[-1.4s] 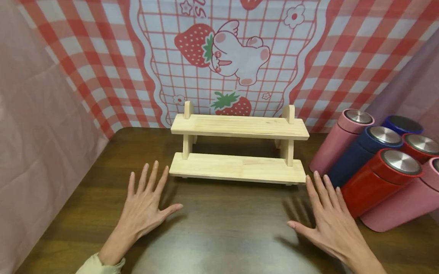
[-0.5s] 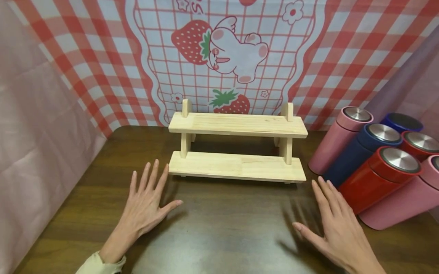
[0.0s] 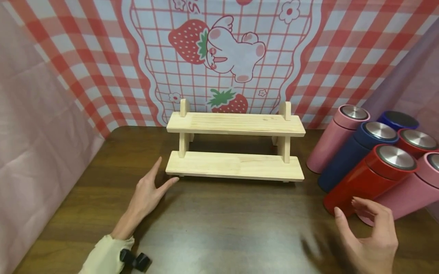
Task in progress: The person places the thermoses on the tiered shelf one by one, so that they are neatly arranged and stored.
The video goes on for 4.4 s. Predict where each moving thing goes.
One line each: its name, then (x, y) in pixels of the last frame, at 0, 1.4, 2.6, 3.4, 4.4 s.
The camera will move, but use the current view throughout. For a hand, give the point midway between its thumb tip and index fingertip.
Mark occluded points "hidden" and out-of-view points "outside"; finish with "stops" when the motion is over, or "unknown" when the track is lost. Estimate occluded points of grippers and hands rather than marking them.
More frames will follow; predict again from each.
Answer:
right hand: (350, 200) (367, 192) (361, 189) (361, 188) (357, 188)

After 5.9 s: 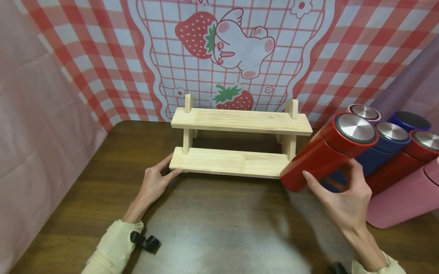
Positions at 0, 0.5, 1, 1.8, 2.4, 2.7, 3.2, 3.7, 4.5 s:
red thermos with steel top: (329, 152) (318, 148) (316, 146) (297, 137) (282, 130) (276, 125) (268, 118) (261, 112) (248, 104)
right hand: (323, 165) (314, 160) (312, 157) (294, 147) (280, 141) (274, 137) (267, 129) (261, 123) (248, 115)

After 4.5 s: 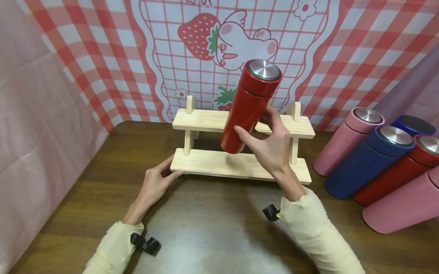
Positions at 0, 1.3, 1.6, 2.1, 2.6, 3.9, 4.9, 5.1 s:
red thermos with steel top: (250, 106) (231, 91) (228, 89) (225, 86) (220, 83) (210, 78) stops
right hand: (251, 117) (234, 102) (231, 99) (229, 95) (224, 91) (217, 86) (241, 108) (248, 114)

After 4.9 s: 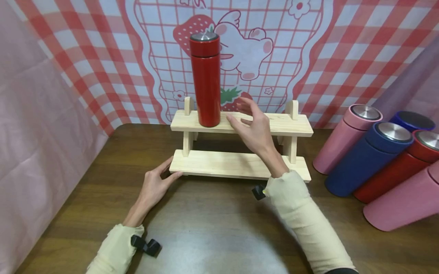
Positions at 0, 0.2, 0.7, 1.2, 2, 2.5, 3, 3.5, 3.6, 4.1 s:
right hand: (237, 108) (244, 113) (259, 126) (272, 138) (296, 157) (312, 166) (328, 178) (344, 187) (347, 189) (363, 199)

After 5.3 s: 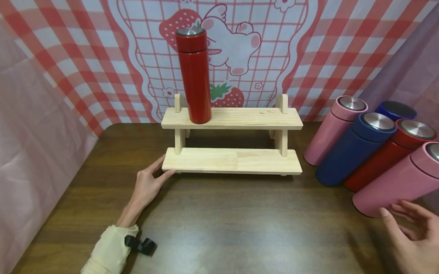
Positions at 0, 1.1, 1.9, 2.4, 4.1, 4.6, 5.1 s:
pink thermos with steel top: (402, 181) (402, 181) (400, 181) (399, 182) hidden (384, 173) (374, 165)
right hand: (396, 202) (403, 193) (395, 187) (395, 186) unknown

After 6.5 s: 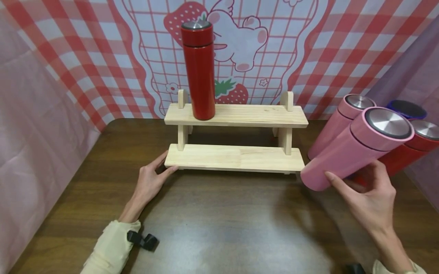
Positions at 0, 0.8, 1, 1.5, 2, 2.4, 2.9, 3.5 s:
pink thermos with steel top: (356, 150) (335, 142) (329, 140) (320, 135) (312, 127) (307, 120) (302, 112) (290, 100)
right hand: (344, 166) (326, 159) (321, 157) (314, 150) (305, 142) (300, 137) (295, 128) (284, 118)

